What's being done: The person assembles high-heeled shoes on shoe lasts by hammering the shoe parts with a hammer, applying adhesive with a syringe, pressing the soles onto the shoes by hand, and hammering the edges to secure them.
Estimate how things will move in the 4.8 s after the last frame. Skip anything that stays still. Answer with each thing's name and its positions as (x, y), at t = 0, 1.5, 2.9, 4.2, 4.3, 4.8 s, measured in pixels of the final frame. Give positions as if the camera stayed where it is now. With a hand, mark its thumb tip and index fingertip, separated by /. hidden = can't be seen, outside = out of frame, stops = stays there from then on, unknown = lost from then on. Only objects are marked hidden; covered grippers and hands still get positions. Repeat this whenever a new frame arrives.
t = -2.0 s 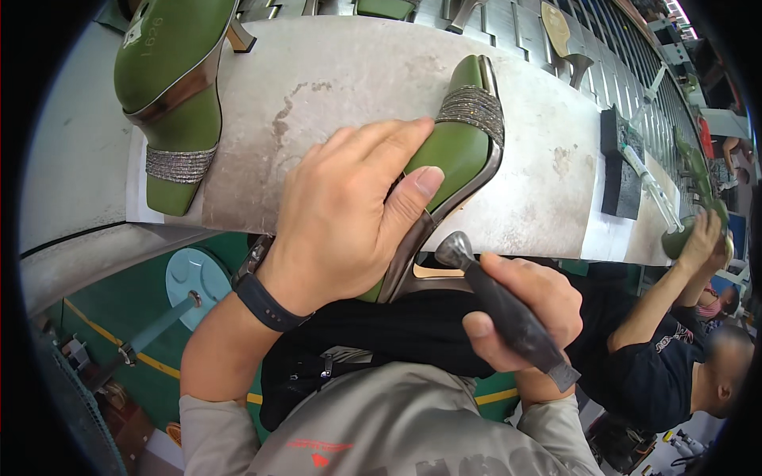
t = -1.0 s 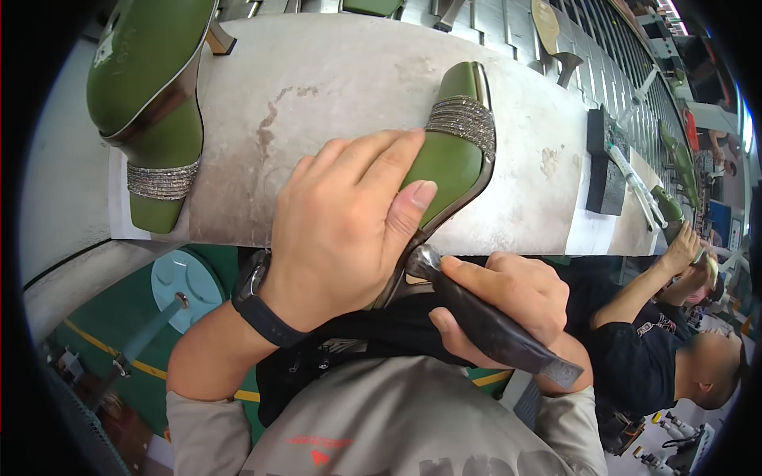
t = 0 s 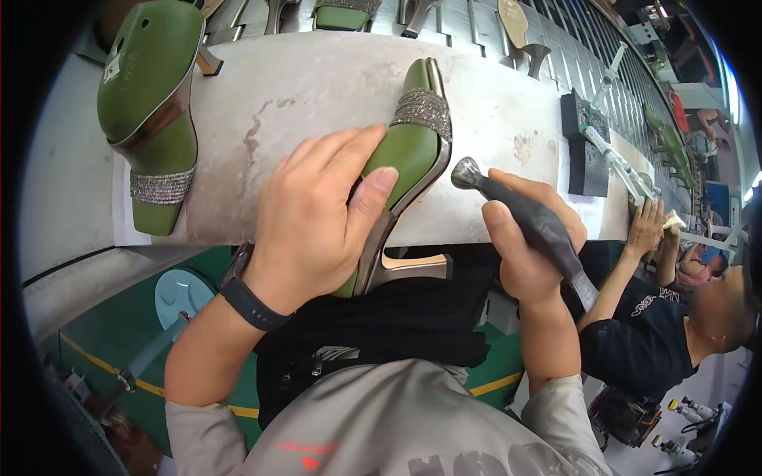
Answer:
green lasted high-heeled sandal with glitter strap: (401, 167) (420, 162) outside stops
black cobbler's hammer: (530, 226) (519, 232) (517, 143) stops
left hand: (389, 170)/(375, 130) (414, 204)/(408, 86) unknown
right hand: (481, 202)/(495, 172) (480, 227)/(501, 178) (547, 53)/(571, 41) outside outside outside

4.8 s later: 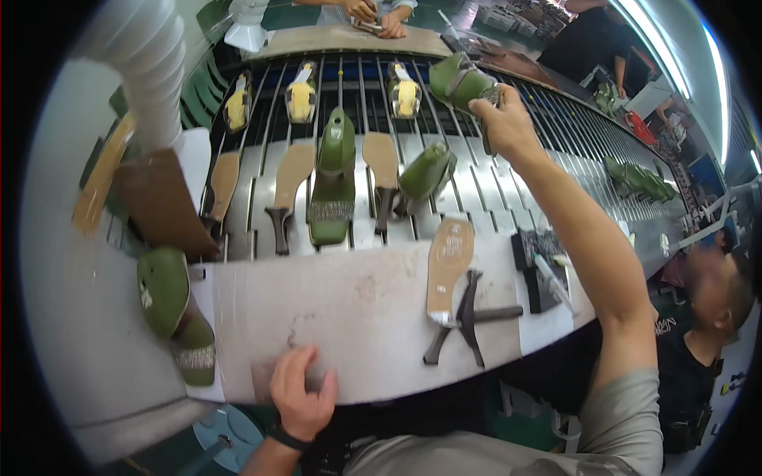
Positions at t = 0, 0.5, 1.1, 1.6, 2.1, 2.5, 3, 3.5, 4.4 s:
tan sole with metallic heel: (446, 276) (446, 276) (411, 297) (400, 298) (404, 294) (405, 298) (429, 342) (445, 396) (373, 458)
green shoe last with glitter-strap upper: (464, 86) (262, 332) (318, 307) (317, 313) (320, 313) (328, 309) (327, 312) (314, 340) (335, 431)
left hand: (330, 370)/(313, 348) (306, 368)/(285, 327) (280, 273)/(314, 263) (273, 281)/(313, 263) (269, 269)/(308, 256) (282, 270)/(312, 260) (300, 287)/(314, 270) (270, 377)/(287, 274) outside/(357, 416)
right hand: (476, 98)/(497, 83) (450, 342)/(425, 327) (405, 353)/(417, 329) (416, 333)/(436, 356) (411, 328)/(431, 348) (416, 334)/(432, 351) (471, 401)/(462, 389) (443, 408)/(430, 407) (385, 463)/(365, 460)

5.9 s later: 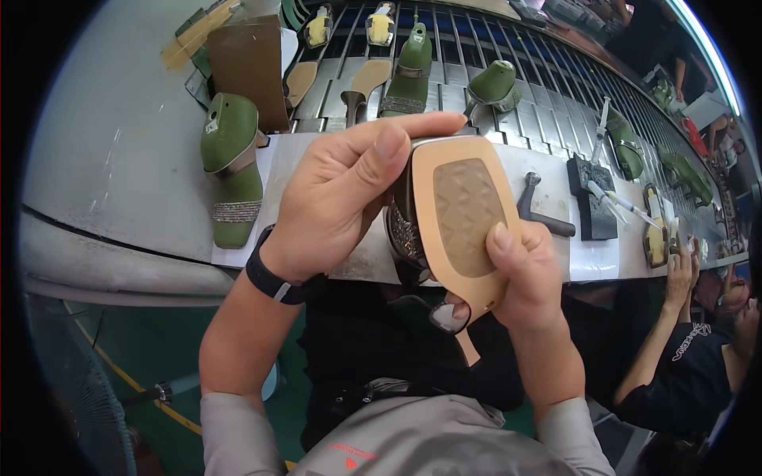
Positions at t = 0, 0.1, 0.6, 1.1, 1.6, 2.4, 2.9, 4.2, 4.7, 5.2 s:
tan sole with metallic heel: (467, 232) (476, 228) (489, 219) (398, 297) (336, 312) (317, 273) (463, 247) (412, 270) (431, 241) (439, 236)
green shoe last with glitter-strap upper: (407, 220) (416, 222) (430, 220) (392, 231) (358, 257) (353, 237) (432, 197) (398, 239) (408, 238) (414, 238)
left hand: (390, 118)/(452, 126) (417, 129)/(461, 121) (450, 168)/(470, 111) (337, 219)/(369, 215) (304, 248)/(302, 226) (284, 193)/(277, 176) (449, 195)/(443, 156) (354, 185)/(424, 203) (420, 136)/(438, 158) (437, 142)/(443, 160)
right hand: (493, 225)/(446, 244) (506, 215)/(456, 230) (513, 202)/(466, 217) (454, 307)/(441, 324) (366, 329)/(380, 328) (361, 294)/(388, 301) (394, 250)/(431, 146) (431, 282)/(430, 241) (433, 192)/(444, 174) (437, 190)/(450, 177)

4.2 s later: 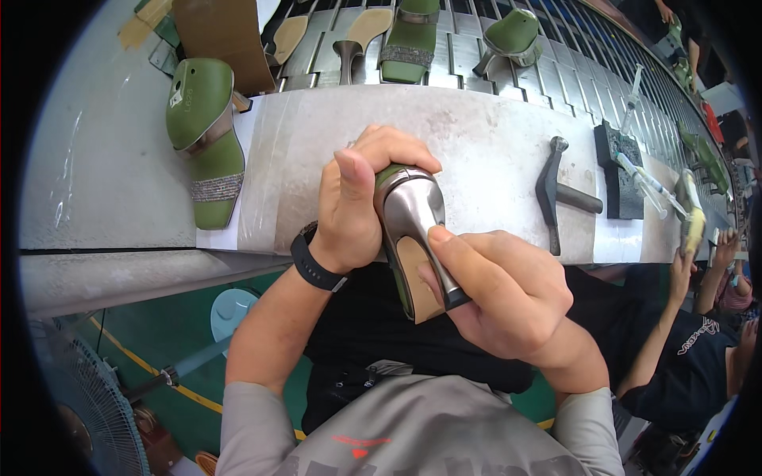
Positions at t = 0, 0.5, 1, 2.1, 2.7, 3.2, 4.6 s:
tan sole with metallic heel: (417, 262) (441, 219) (451, 211) (466, 217) (414, 231) (414, 243) (413, 248)
green shoe last with glitter-strap upper: (398, 220) (412, 214) (419, 214) (432, 217) (402, 192) (403, 205) (413, 195)
left hand: (335, 153)/(431, 170) (425, 86)/(449, 114) (448, 94)/(455, 117) (463, 97)/(459, 114) (373, 269)/(327, 182) (394, 253)/(374, 219) (391, 239)/(384, 233)
right hand: (440, 272)/(441, 226) (444, 158)/(459, 136) (448, 154)/(466, 139) (436, 190)/(442, 147) (441, 224)/(461, 161) (428, 241)/(448, 221) (416, 236)/(443, 223)

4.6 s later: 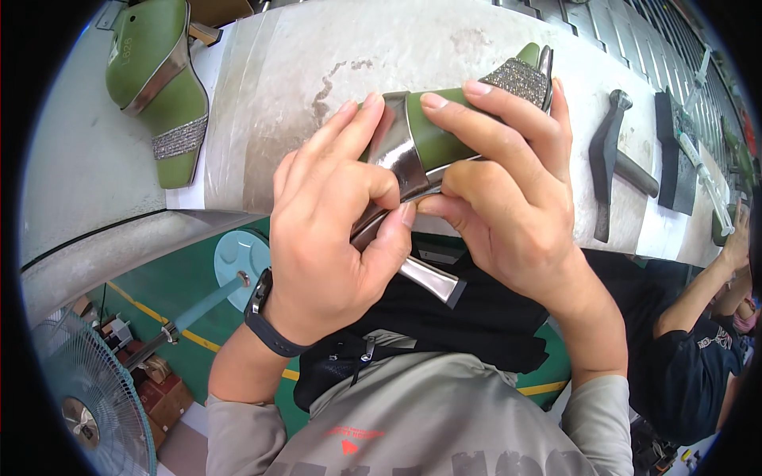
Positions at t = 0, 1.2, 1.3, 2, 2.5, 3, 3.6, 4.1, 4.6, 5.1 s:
black cobbler's hammer: (607, 158) (607, 158) (607, 158) (607, 158) (607, 158) (609, 191) (643, 154) (650, 113) (645, 207) (552, 298)
tan sole with metallic heel: (419, 214) (417, 211) (439, 191) (465, 183) (474, 189) (497, 162) (515, 153) (527, 147) (526, 170) (492, 183)
green shoe last with glitter-strap upper: (423, 137) (433, 131) (429, 133) (434, 130) (452, 140) (467, 134) (488, 143) (502, 146) (509, 142) (482, 145)
left hand: (389, 197)/(377, 192) (384, 203)/(381, 142) (384, 197)/(384, 119) (422, 173)/(422, 70) (449, 181)/(447, 79) (489, 179)/(490, 39) (491, 189)/(526, 42) (491, 204)/(514, 49) (494, 194)/(522, 41) (481, 194)/(498, 44)
right hand: (423, 198)/(465, 183) (455, 166)/(466, 74) (477, 149)/(509, 49) (488, 167)/(523, 47) (574, 138)/(593, 74) (604, 170)/(599, 126) (611, 152)/(585, 119) (605, 89)/(585, 77) (585, 194)/(588, 136) (501, 257)/(531, 208)

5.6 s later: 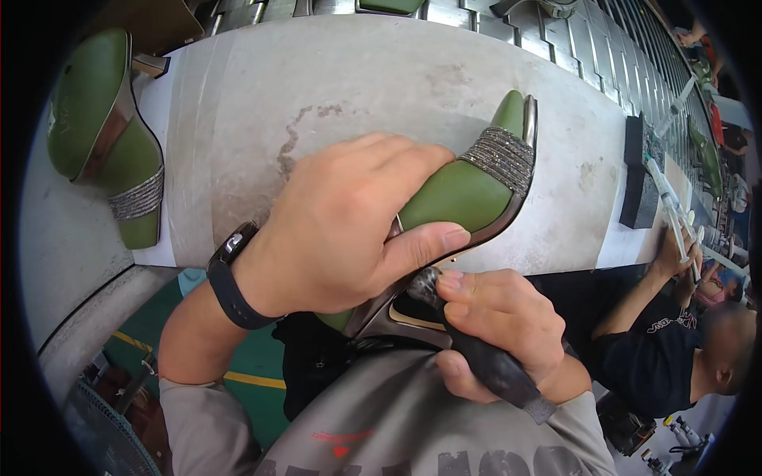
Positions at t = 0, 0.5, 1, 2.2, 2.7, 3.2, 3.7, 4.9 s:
black cobbler's hammer: (482, 355) (479, 366) (494, 356) (603, 243) outside hidden (542, 337) (555, 363)
tan sole with metallic heel: (452, 258) (450, 259) (455, 255) (486, 211) (616, 325) (545, 410) (446, 233) (457, 206)
green shoe last with glitter-strap upper: (446, 208) (442, 203) (452, 201) (480, 147) (494, 344) (471, 361) (368, 215) (372, 207)
left hand: (451, 234)/(448, 153) (443, 217)/(438, 150) (449, 213)/(447, 152) (523, 184)/(482, 51) (605, 318)/(723, 264) (549, 358)/(674, 350) (441, 277)/(429, 251) (437, 281)/(453, 271)
right hand: (435, 342)/(453, 298) (424, 347)/(432, 308) (439, 333)/(453, 298) (574, 206)/(558, 189) (602, 468)/(656, 434) outside/(660, 393) (500, 323)/(500, 290) (502, 376)/(509, 325)

